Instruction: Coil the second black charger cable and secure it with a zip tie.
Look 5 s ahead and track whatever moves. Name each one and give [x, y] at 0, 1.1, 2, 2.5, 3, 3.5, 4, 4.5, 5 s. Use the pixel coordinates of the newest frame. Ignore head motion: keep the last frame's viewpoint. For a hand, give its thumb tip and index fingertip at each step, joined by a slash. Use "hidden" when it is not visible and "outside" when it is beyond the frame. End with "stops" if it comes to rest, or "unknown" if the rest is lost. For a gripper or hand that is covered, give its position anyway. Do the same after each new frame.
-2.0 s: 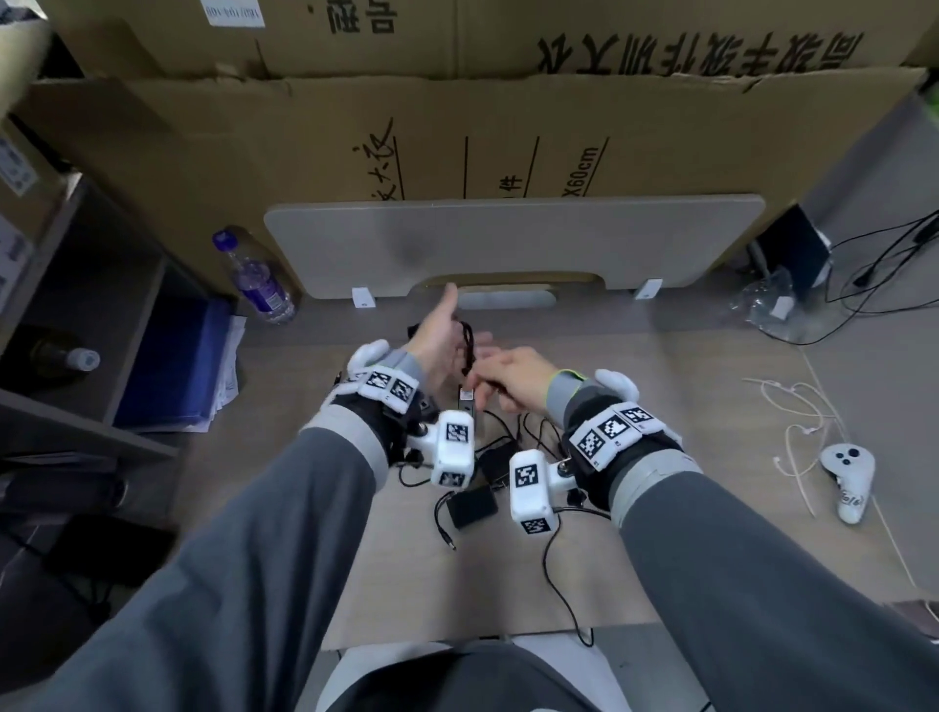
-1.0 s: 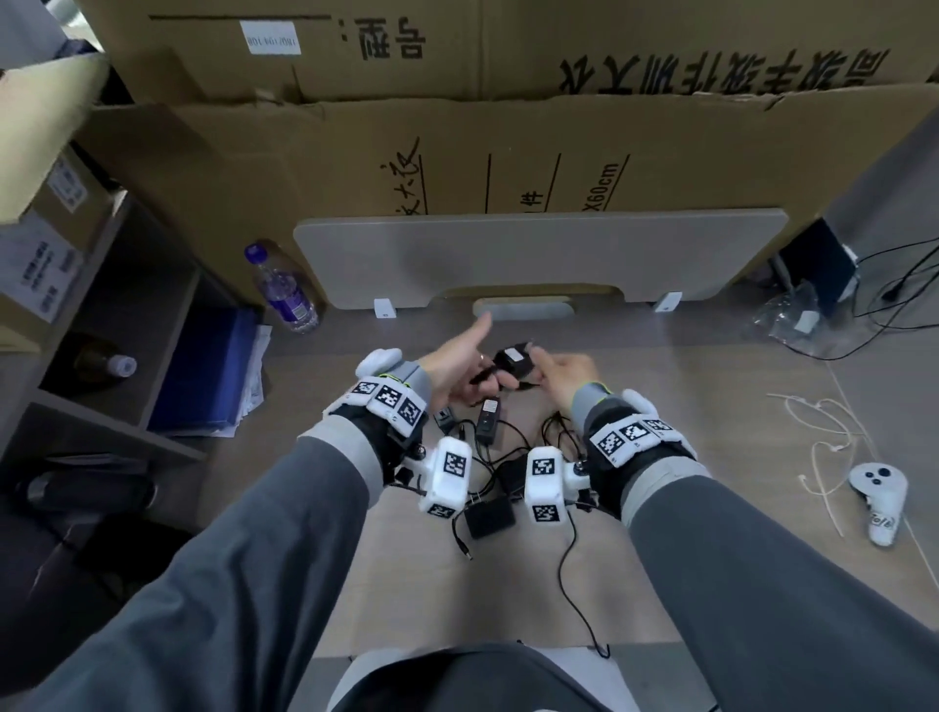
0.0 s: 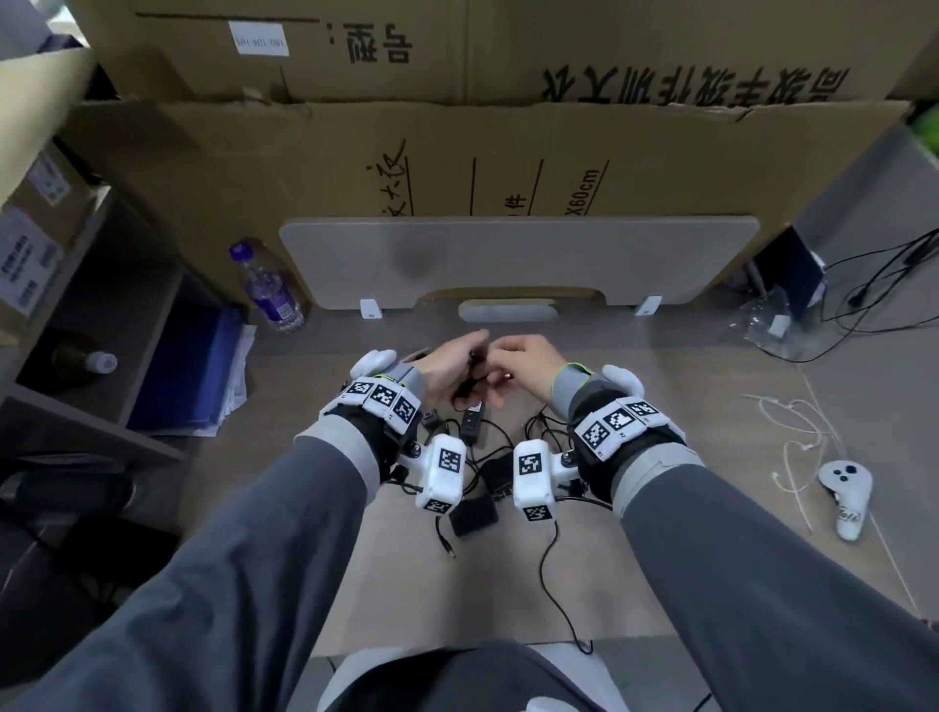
black charger with cable: [472, 376] [506, 397] [588, 343] [689, 406] [702, 443] [669, 430] [548, 397] [512, 412] [505, 408]
white zip tie: hidden hidden hidden hidden [788, 446] [678, 379] [567, 368] [537, 376] [531, 376]
left hand: [486, 338]/[493, 376] [502, 345]/[493, 359] [607, 334]/[606, 353] [717, 374]/[721, 385] [726, 403]/[724, 418] [682, 367]/[697, 382] [579, 334]/[570, 351] [542, 353]/[545, 358] [536, 344]/[535, 348]
right hand: [487, 365]/[481, 368] [507, 358]/[504, 363] [603, 359]/[596, 345] [763, 415]/[767, 412] [788, 458]/[787, 460] [687, 384]/[691, 384] [583, 368]/[574, 381] [559, 373]/[545, 355] [541, 369]/[538, 346]

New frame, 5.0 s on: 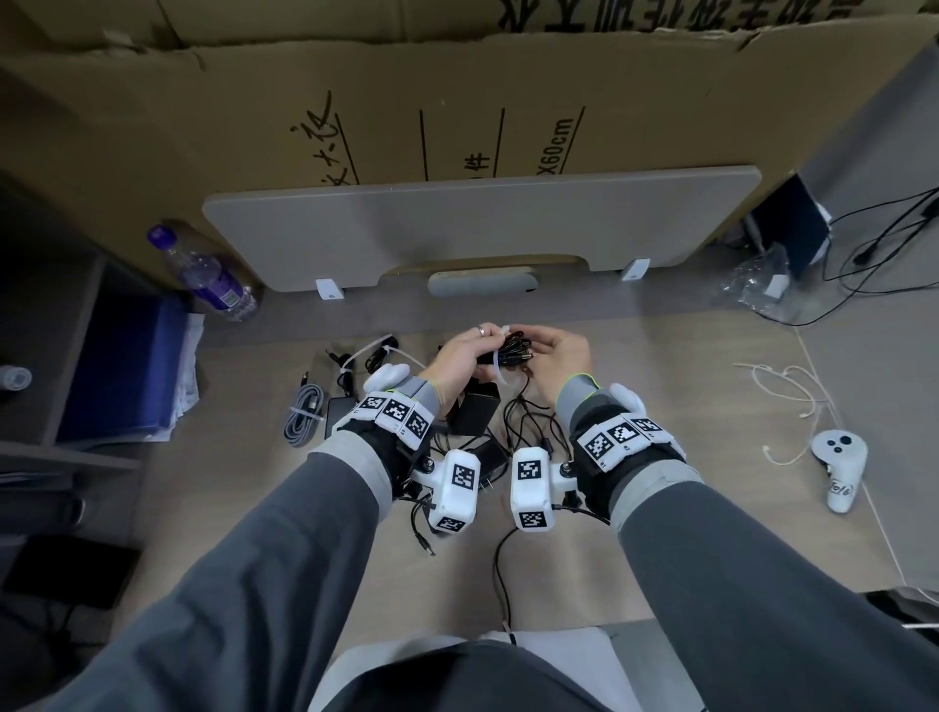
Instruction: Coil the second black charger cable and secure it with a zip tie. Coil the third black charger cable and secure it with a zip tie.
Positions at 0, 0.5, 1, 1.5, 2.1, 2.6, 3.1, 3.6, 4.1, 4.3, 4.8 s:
black charger with cable: [475, 402] [466, 407] [457, 429] [462, 440] [451, 431] [448, 415] [445, 389] [480, 401] stops
black charger with barrel-plug cable: [489, 457] [489, 457] [489, 457] [489, 457] [489, 457] [489, 457] [477, 458] [473, 449] [486, 339] [465, 318] [435, 293]
white zip tie: [502, 367] [492, 370] [492, 384] [485, 359] [483, 357] [488, 363] [478, 308] [472, 318] stops
left hand: [503, 334]/[502, 341] [497, 342]/[496, 347] [508, 350]/[515, 377] [516, 359]/[529, 371] [472, 380]/[476, 388] [446, 366]/[450, 381] [451, 363]/[434, 348] [453, 446]/[461, 426] [505, 361]/[515, 387] [467, 323]/[491, 351] [437, 303]/[446, 315]
right hand: [512, 360]/[507, 335] [519, 361]/[507, 325] [517, 345]/[504, 348] [506, 340]/[512, 351] [502, 319]/[503, 329] [536, 341]/[535, 344] [502, 456]/[481, 435] [483, 462]/[478, 443] [508, 345]/[499, 386] [493, 350]/[467, 349] [478, 378]/[489, 409]

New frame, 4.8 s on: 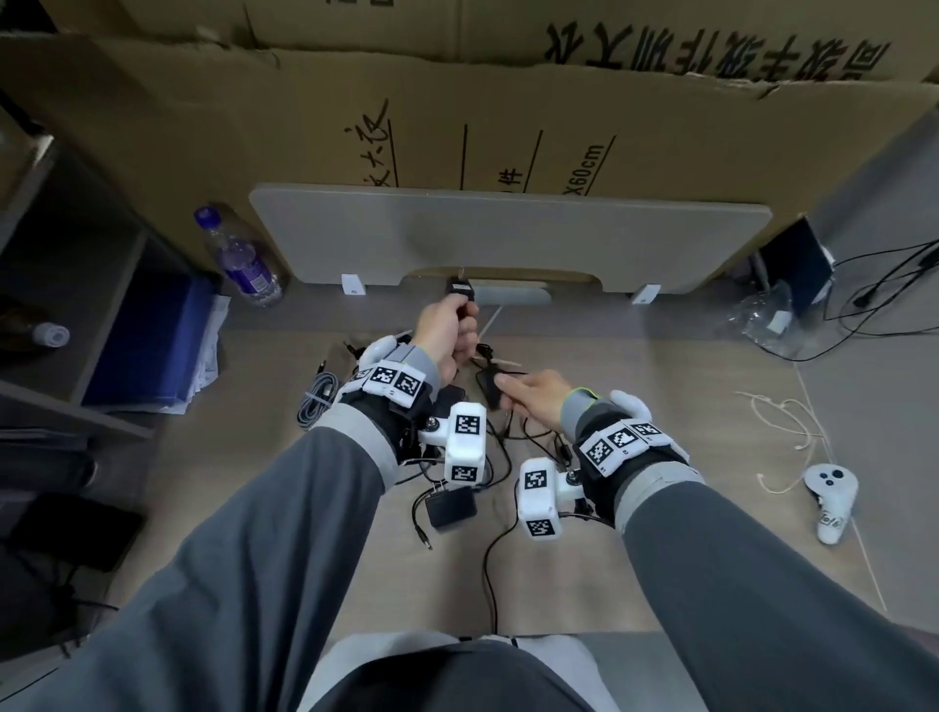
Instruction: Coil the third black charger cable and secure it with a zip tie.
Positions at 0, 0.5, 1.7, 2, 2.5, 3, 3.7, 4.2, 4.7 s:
black charger with barrel-plug cable: [461, 294] [456, 312] [474, 354] [458, 340] [475, 373] [491, 355] [488, 344] [493, 378] [505, 337]
left hand: [464, 301]/[472, 312] [468, 324]/[496, 323] [481, 308]/[496, 371] [451, 282]/[485, 342] [492, 302]/[502, 378] [490, 297]/[500, 369] [495, 356]/[497, 372] [510, 356]/[502, 368] [528, 311]/[516, 345]
right hand: [496, 376]/[504, 406] [488, 323]/[472, 328] [504, 330]/[506, 359] [467, 356]/[456, 377] [503, 333]/[498, 360] [514, 359]/[512, 376] [513, 356]/[502, 329] [500, 372]/[500, 380] [522, 335]/[522, 348]

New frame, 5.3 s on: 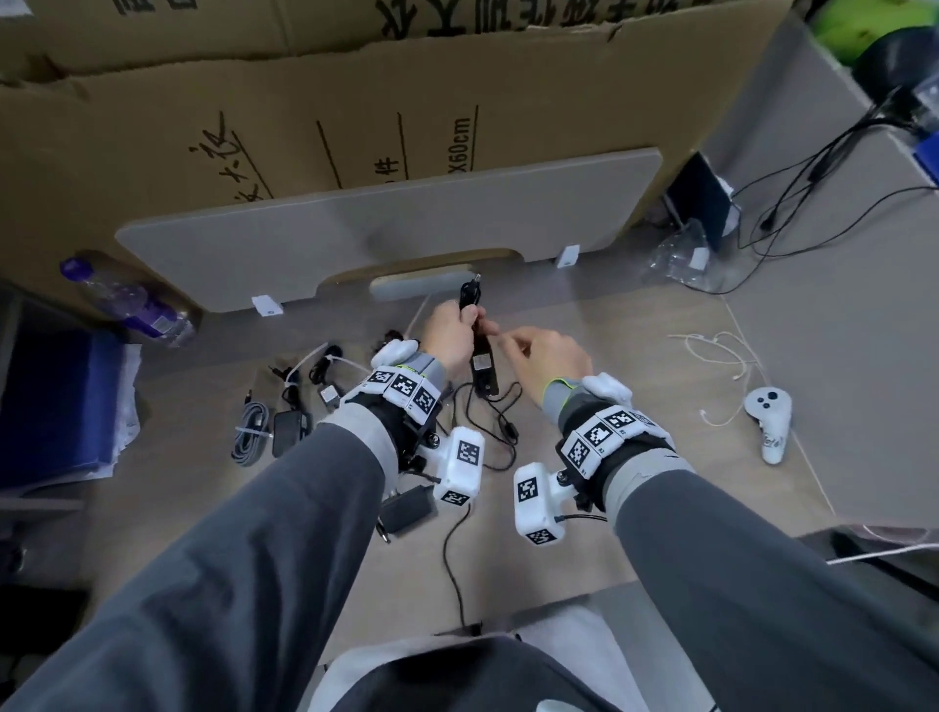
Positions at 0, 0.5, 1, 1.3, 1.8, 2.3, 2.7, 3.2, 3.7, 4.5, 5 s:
black charger with barrel-plug cable: [480, 349] [609, 403] [615, 422] [584, 406] [490, 403] [387, 402] [374, 375] [423, 412] [485, 396] [455, 389] [451, 384]
white zip tie: [725, 415] [725, 415] [699, 390] [658, 354] [493, 336] [371, 341] [358, 342] [439, 387] [466, 364] [438, 354] [434, 354]
white zip tie: [713, 349] [713, 349] [713, 349] [669, 338] [601, 341] [535, 344] stops
white zip tie: [695, 339] [695, 339] [695, 339] [648, 314] [634, 319] stops
left hand: [470, 306]/[482, 318] [634, 357]/[624, 366] [630, 382]/[645, 394] [599, 358]/[610, 369] [497, 349]/[508, 358] [390, 357]/[402, 375] [372, 362]/[379, 382] [429, 365]/[440, 379] [481, 380]/[482, 401] [451, 373]/[445, 398] [445, 368]/[437, 392]

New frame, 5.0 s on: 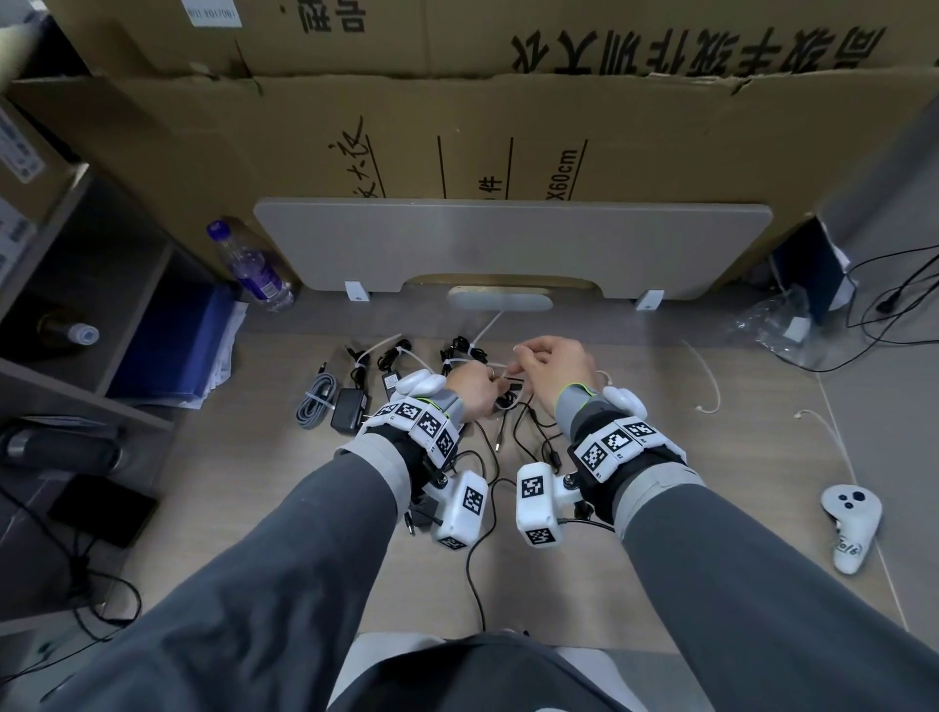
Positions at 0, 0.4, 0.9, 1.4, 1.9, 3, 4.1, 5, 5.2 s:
black charger with barrel-plug cable: [506, 396] [512, 397] [521, 412] [518, 422] [469, 449] [470, 419] [504, 400] [514, 407] [519, 425]
white zip tie: [496, 366] [500, 367] [512, 373] [513, 364] [499, 375] [484, 360] [500, 362] [512, 422] [506, 416]
left hand: [504, 379]/[491, 401] [505, 376]/[491, 394] [513, 377]/[491, 401] [497, 374]/[497, 394] [483, 361]/[476, 379] [489, 332]/[484, 357] [501, 370]/[517, 365] [494, 409]/[486, 399] [491, 424]/[494, 419]
right hand: [522, 345]/[516, 355] [525, 344]/[519, 353] [530, 357]/[520, 367] [511, 373]/[515, 380] [522, 366]/[527, 394] [495, 365]/[487, 381] [508, 361]/[510, 372] [525, 491]/[538, 474] [536, 492]/[546, 487]

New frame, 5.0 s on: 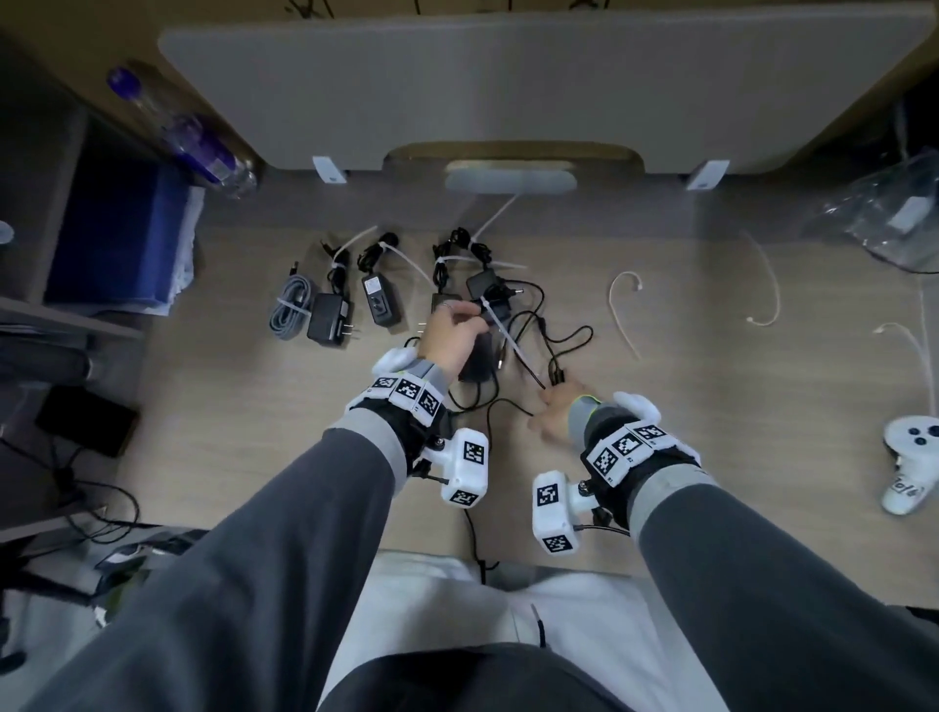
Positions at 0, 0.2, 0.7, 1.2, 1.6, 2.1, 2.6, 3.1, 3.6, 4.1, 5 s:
black charger with barrel-plug cable: [481, 349] [490, 374] [539, 442] [539, 442] [539, 442] [539, 442] hidden hidden hidden hidden hidden
black USB cable: [555, 345] [548, 363] [547, 341] [526, 241] [565, 219] [505, 293] [531, 280] [542, 288] [545, 292] [561, 280] [598, 299]
left hand: [488, 325]/[480, 312] [485, 342]/[490, 337] [520, 334]/[540, 316] [504, 243]/[516, 268] [529, 267]/[495, 286] [513, 219]/[537, 220] [541, 249]/[525, 300] [544, 219]/[500, 274] [526, 221]/[551, 264] [569, 234]/[588, 282] [588, 305]/[592, 317]
right hand: [525, 416]/[543, 395] [538, 417]/[550, 410] [539, 328]/[548, 312] [576, 243]/[563, 239] [670, 207]/[657, 225] [546, 329]/[549, 327] [552, 245]/[560, 245] [549, 237]/[518, 259] [554, 258]/[531, 239] [569, 286]/[563, 262] [625, 352]/[633, 341]

